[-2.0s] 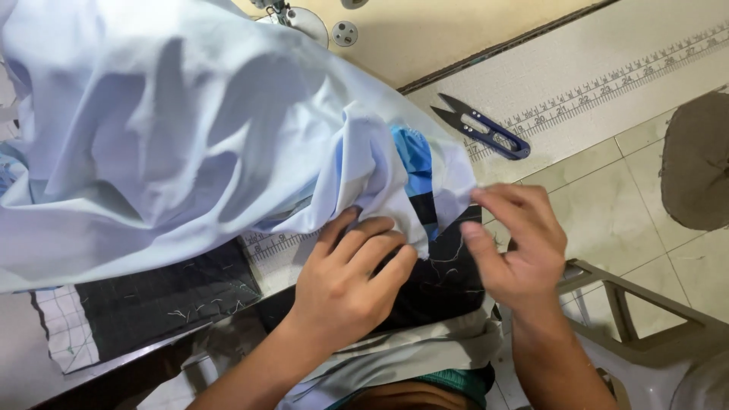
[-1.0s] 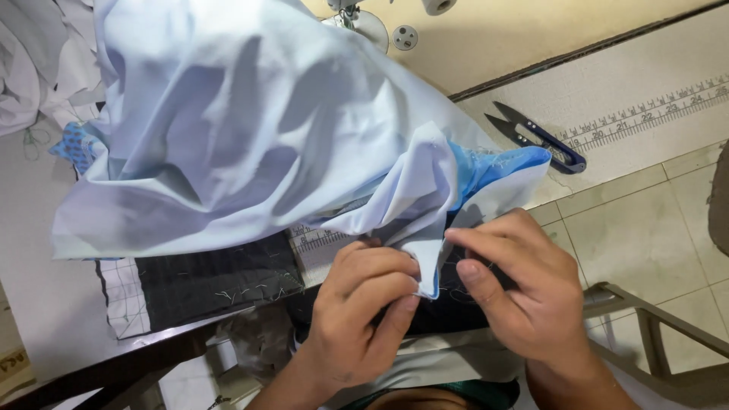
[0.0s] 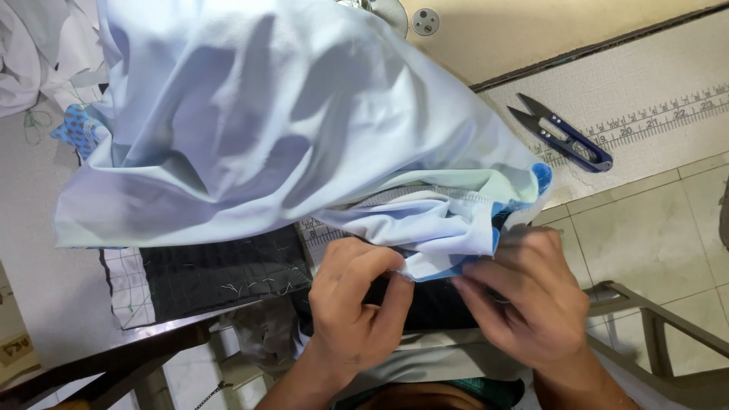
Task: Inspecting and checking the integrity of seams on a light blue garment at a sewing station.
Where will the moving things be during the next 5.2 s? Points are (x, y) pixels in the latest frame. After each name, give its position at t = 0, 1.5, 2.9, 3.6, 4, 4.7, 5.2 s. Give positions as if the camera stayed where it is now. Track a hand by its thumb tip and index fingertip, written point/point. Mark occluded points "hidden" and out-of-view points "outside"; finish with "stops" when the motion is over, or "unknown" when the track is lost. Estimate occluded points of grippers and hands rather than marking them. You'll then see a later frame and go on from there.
light blue garment: (285, 131) (293, 137) (133, 126) (151, 139) (136, 142) (145, 137) (121, 141)
left hand: (400, 265)/(400, 264) (421, 274)/(419, 266) (239, 301)/(224, 294) (289, 303)/(278, 345) (282, 312)/(299, 347) (304, 338)/(303, 361) (111, 385)/(102, 364)
right hand: (454, 276)/(471, 265) (439, 289)/(447, 279) (306, 264)/(306, 254) (290, 313)/(295, 299) (301, 293)/(303, 287) (247, 301)/(224, 241) (250, 158)/(213, 129)

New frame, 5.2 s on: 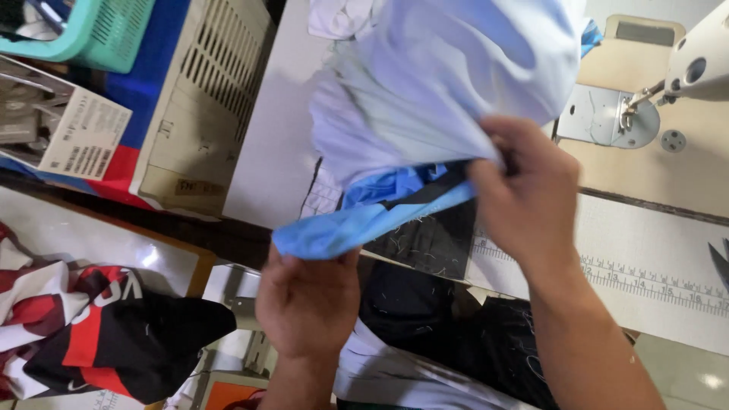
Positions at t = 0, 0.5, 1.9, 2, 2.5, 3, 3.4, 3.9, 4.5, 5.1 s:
light blue garment: (433, 102) (461, 122) (458, 150) (457, 149) (459, 152) (459, 152) (455, 156) stops
left hand: (293, 259)/(304, 240) (342, 240)/(349, 231) (452, 304)/(446, 303) (458, 307)/(452, 302) (462, 305)/(450, 311) (470, 319)/(457, 307) (465, 318)/(422, 345) (463, 322)/(452, 328) (463, 323)/(427, 346) (463, 321)/(450, 328)
right hand: (488, 162)/(477, 128) (569, 209)/(611, 178) (486, 326)/(499, 322) (476, 326)/(500, 307) (481, 315)/(489, 311) (485, 309)/(494, 305) (500, 316)/(506, 315) (504, 319)/(508, 319) (490, 325)/(506, 310) (489, 318)/(497, 315)

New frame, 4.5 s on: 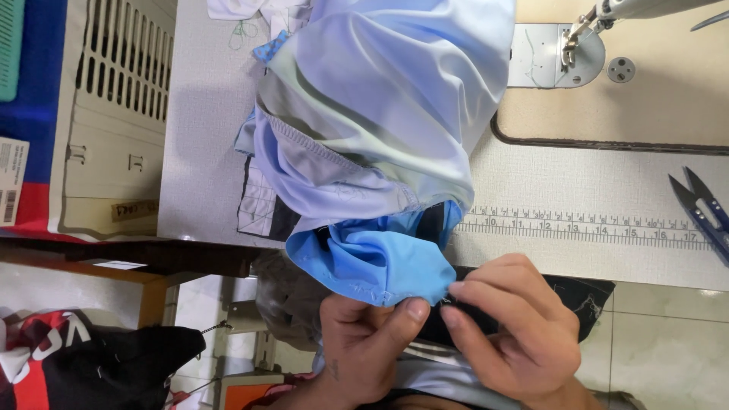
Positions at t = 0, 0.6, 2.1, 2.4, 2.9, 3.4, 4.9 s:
left hand: (420, 304)/(387, 335) (419, 303)/(407, 312) (410, 304)/(399, 311) (412, 306)/(406, 302) (406, 308)/(401, 296) (420, 310)/(410, 299) (413, 301)/(373, 243)
right hand: (444, 304)/(457, 285) (443, 296)/(451, 291) (445, 291)/(452, 294) (443, 290)/(452, 292) (440, 291)/(449, 294) (440, 291)/(445, 288) (438, 296)/(440, 285)

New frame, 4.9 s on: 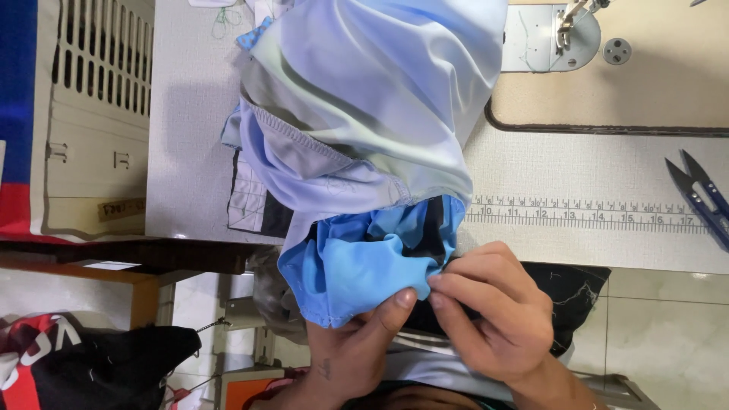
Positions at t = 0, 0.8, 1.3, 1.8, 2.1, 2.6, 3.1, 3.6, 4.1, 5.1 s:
left hand: (408, 294)/(366, 236) (400, 297)/(354, 237) (397, 298)/(349, 244) (395, 300)/(344, 244) (394, 298)/(348, 242) (392, 297)/(350, 242) (387, 293)/(354, 244) (406, 288)/(395, 267) (406, 289)/(392, 254) (395, 290)/(368, 252)
right hand: (433, 288)/(435, 278) (433, 290)/(444, 269) (433, 280)/(436, 276) (433, 276)/(435, 274) (433, 285)/(441, 268) (439, 278)/(440, 276) (433, 279)/(435, 275) (451, 271)/(452, 267) (444, 276)/(450, 274) (435, 276)/(445, 279)

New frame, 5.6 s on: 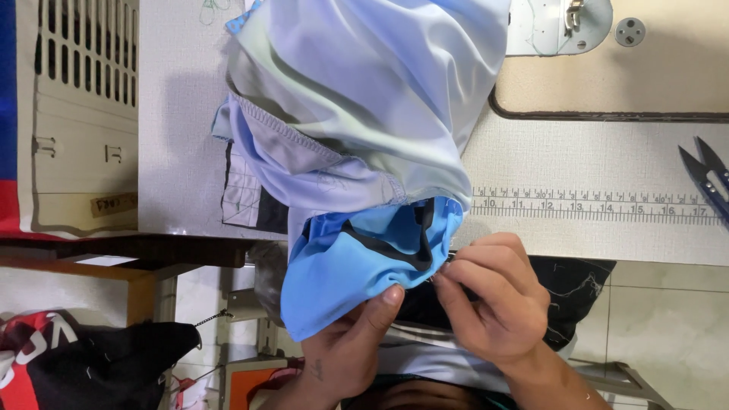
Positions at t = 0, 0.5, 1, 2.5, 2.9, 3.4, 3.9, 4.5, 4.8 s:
left hand: (393, 289)/(378, 255) (396, 291)/(375, 249) (400, 291)/(383, 253) (389, 293)/(378, 268) (390, 296)/(377, 266) (385, 297)/(376, 274) (385, 297)/(367, 271) stops
right hand: (436, 269)/(447, 266) (441, 268)/(449, 272) (437, 275)/(447, 282) (427, 279)/(437, 261) (444, 260)/(446, 259) (449, 258)/(452, 259) (456, 247)/(461, 245) (440, 254)/(449, 245) (453, 245)/(454, 240)

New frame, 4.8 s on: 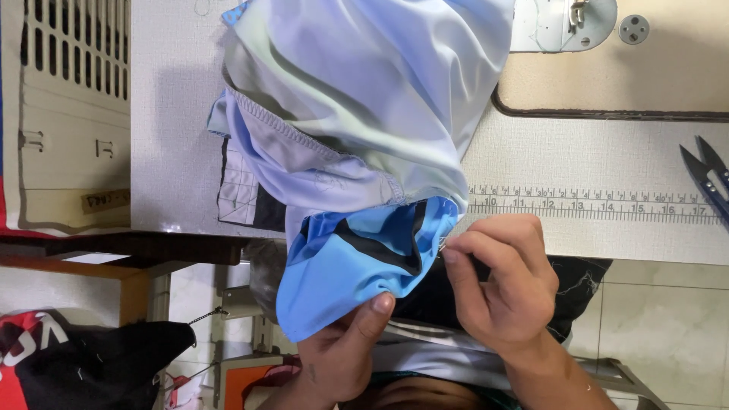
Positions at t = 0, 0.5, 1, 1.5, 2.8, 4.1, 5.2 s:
left hand: (384, 295)/(370, 268) (383, 296)/(365, 268) (383, 297)/(367, 271) (386, 298)/(366, 268) (418, 296)/(418, 283) (452, 281)/(454, 275) (436, 278)/(436, 268)
right hand: (455, 244)/(456, 239) (438, 253)/(443, 252) (456, 243)/(459, 244) (452, 237)/(453, 236) (460, 268)/(461, 261) (469, 291)/(457, 277) (468, 291)/(457, 280)

